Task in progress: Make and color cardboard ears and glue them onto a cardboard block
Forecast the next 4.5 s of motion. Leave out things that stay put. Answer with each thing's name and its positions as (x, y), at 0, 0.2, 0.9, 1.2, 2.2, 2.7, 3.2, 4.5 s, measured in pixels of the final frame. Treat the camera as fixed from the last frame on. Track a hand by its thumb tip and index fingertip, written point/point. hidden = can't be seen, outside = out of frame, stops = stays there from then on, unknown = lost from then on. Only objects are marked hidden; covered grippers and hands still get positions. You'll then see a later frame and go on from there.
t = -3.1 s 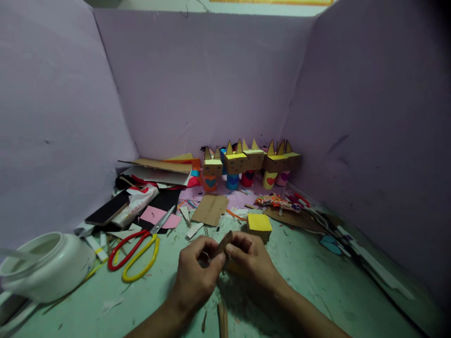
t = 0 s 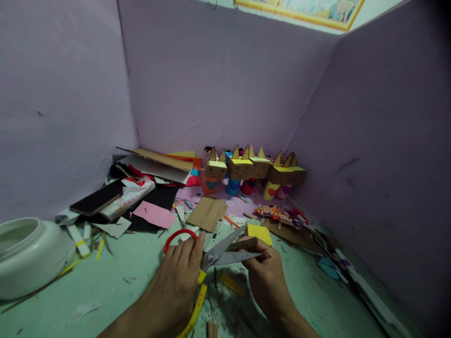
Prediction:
scissors with red and yellow handles: (202, 264) (201, 264) (201, 268) (193, 262) (200, 271) (199, 274) (190, 261) (145, 237)
triangular cardboard ear piece: (243, 244) (243, 244) (246, 245) (242, 248) (241, 250) (244, 251) (244, 251) (205, 298)
triangular cardboard ear piece: (244, 246) (243, 246) (247, 247) (243, 250) (241, 252) (245, 252) (244, 253) (205, 300)
left hand: (186, 271)/(205, 235) (184, 269)/(205, 235) (179, 276)/(206, 239) (189, 266)/(205, 242) (181, 284)/(210, 245) (177, 286)/(208, 249) (186, 269)/(202, 245) (196, 286)/(200, 285)
right hand: (234, 251)/(233, 250) (235, 251)/(232, 250) (236, 255)/(237, 252) (239, 252)/(237, 250) (236, 257)/(236, 257) (236, 260)/(238, 262) (241, 259)/(239, 257) (216, 287)/(208, 274)

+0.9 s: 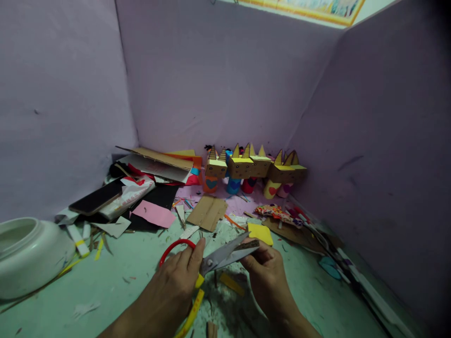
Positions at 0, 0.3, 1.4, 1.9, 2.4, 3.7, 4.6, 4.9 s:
scissors with red and yellow handles: (201, 269) (192, 263) (200, 272) (198, 275) (189, 261) (144, 237) stops
triangular cardboard ear piece: (247, 245) (242, 248) (241, 250) (245, 251) (244, 252) (205, 299) (220, 256) (217, 260)
triangular cardboard ear piece: (247, 247) (243, 250) (241, 252) (245, 252) (244, 254) (205, 301) (224, 258) (221, 264)
left hand: (179, 276)/(205, 238) (189, 266)/(204, 242) (180, 285)/(210, 245) (176, 286)/(208, 249) (185, 269)/(201, 245) (196, 287)/(200, 285) (219, 277)/(210, 282) (213, 283)/(204, 292)
right hand: (236, 255)/(237, 252) (239, 252)/(237, 250) (236, 257)/(236, 258) (236, 261)/(238, 262) (241, 259)/(239, 257) (216, 287)/(207, 275) (227, 255)/(233, 247) (223, 265)/(223, 254)

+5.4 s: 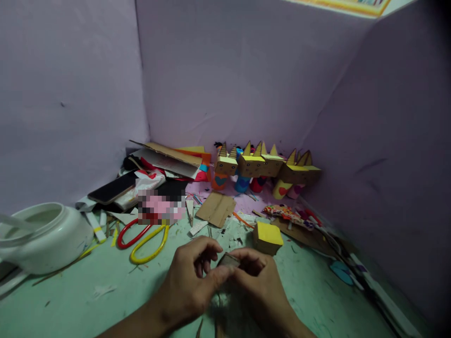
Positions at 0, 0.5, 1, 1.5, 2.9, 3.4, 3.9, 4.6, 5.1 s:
scissors with red and yellow handles: (154, 231) (154, 231) (154, 231) (155, 226) (203, 251) (203, 252) (203, 251) (199, 243) (211, 262)
triangular cardboard ear piece: (228, 261) (228, 263) (233, 264) (247, 251) (229, 261) (227, 265) (227, 265) (243, 250) (234, 251)
triangular cardboard ear piece: (229, 263) (229, 266) (238, 264) (251, 253) (228, 264) (227, 268) (227, 267) (247, 251) (238, 253)
left hand: (226, 268)/(222, 265) (228, 263)/(227, 263) (205, 238)/(203, 234) (151, 234)/(157, 222) (220, 263)/(211, 239) (223, 266)/(212, 241) (224, 266)/(210, 240) (222, 248)/(209, 233) (228, 274)/(218, 247)
right hand: (224, 270)/(225, 261) (227, 275)/(220, 266) (236, 264)/(234, 254) (253, 251)/(249, 243) (226, 274)/(224, 263) (225, 278)/(223, 271) (224, 279)/(223, 272) (248, 249)/(246, 247) (242, 249)/(246, 253)

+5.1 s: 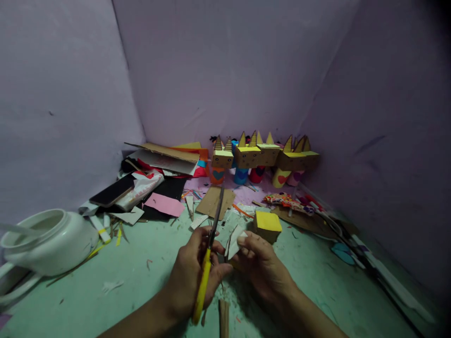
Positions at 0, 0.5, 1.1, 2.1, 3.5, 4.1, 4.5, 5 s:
scissors with red and yellow handles: (209, 253) (204, 243) (212, 254) (192, 235) (199, 237) (190, 233) (190, 233) (196, 241)
triangular cardboard ear piece: (232, 241) (228, 245) (225, 272) (219, 248) (219, 252) stops
triangular cardboard ear piece: (235, 242) (229, 247) (226, 275) (223, 253) stops
left hand: (226, 263)/(216, 238) (223, 257)/(213, 234) (221, 284)/(227, 249) (214, 252)/(206, 226) (216, 258)/(211, 232) (209, 237)/(207, 227) (211, 239)/(206, 227) (219, 258)/(210, 233)
right hand: (238, 238)/(244, 242) (228, 249)/(232, 246) (222, 284)/(218, 273) (217, 263)/(221, 256) (226, 267)/(225, 262) (225, 262)/(225, 254) (224, 260)/(222, 252) (223, 263)/(223, 257)

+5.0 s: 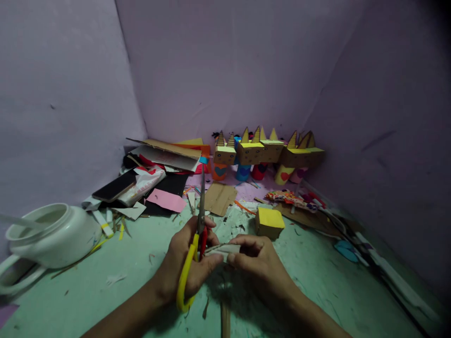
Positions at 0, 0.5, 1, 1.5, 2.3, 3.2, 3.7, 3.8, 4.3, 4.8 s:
scissors with red and yellow handles: (198, 237) (198, 226) (204, 230) (183, 225) (199, 242) (208, 252) (207, 253) (207, 253) (206, 255) (173, 217)
triangular cardboard ear piece: (223, 247) (223, 237) (227, 244) (235, 236) (260, 227) (251, 240) (252, 241) (252, 241) (251, 241) (245, 228)
triangular cardboard ear piece: (227, 250) (223, 246) (229, 246) (237, 241) (262, 230) (253, 243) (254, 243) (254, 243) (252, 244) (248, 233)
left hand: (221, 253)/(212, 229) (217, 240)/(203, 215) (226, 247)/(210, 224) (212, 240)/(199, 219) (197, 250)/(216, 223) (190, 261)/(216, 233) (188, 260)/(216, 236) (187, 259)/(215, 238) (187, 256)/(211, 247) (173, 223)/(176, 218)
right hand: (225, 258)/(225, 252) (228, 264)/(218, 242) (226, 254)/(223, 250) (238, 244)/(235, 241) (263, 233)/(262, 234) (253, 245)/(252, 245) (253, 248)/(251, 246) (254, 247)/(251, 245) (252, 248)/(251, 245) (250, 234)/(249, 227)

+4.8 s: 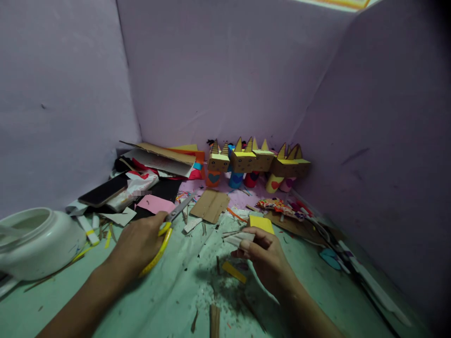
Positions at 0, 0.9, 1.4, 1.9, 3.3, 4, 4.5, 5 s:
scissors with red and yellow handles: (166, 223) (155, 227) (152, 232) stops
triangular cardboard ear piece: (237, 236) (220, 239) (204, 240) (210, 241) (208, 243) (208, 252) (212, 247) (211, 247)
triangular cardboard ear piece: (240, 241) (228, 237) (227, 235) (220, 237) (216, 245) (222, 235) (218, 240) (216, 242)
left hand: (165, 229)/(168, 225) (158, 224)/(158, 213) (207, 240)/(203, 249) (211, 245)/(206, 245) (216, 248)/(209, 249) (211, 243)/(205, 244) (215, 247)/(204, 245) (216, 247)/(209, 244)
right hand: (241, 242)/(240, 235) (228, 240)/(227, 233) (224, 237)/(221, 240) (219, 243)/(215, 234) (216, 245)/(213, 249) (222, 241)/(224, 243) (221, 250)/(214, 248) (217, 251)/(213, 256)

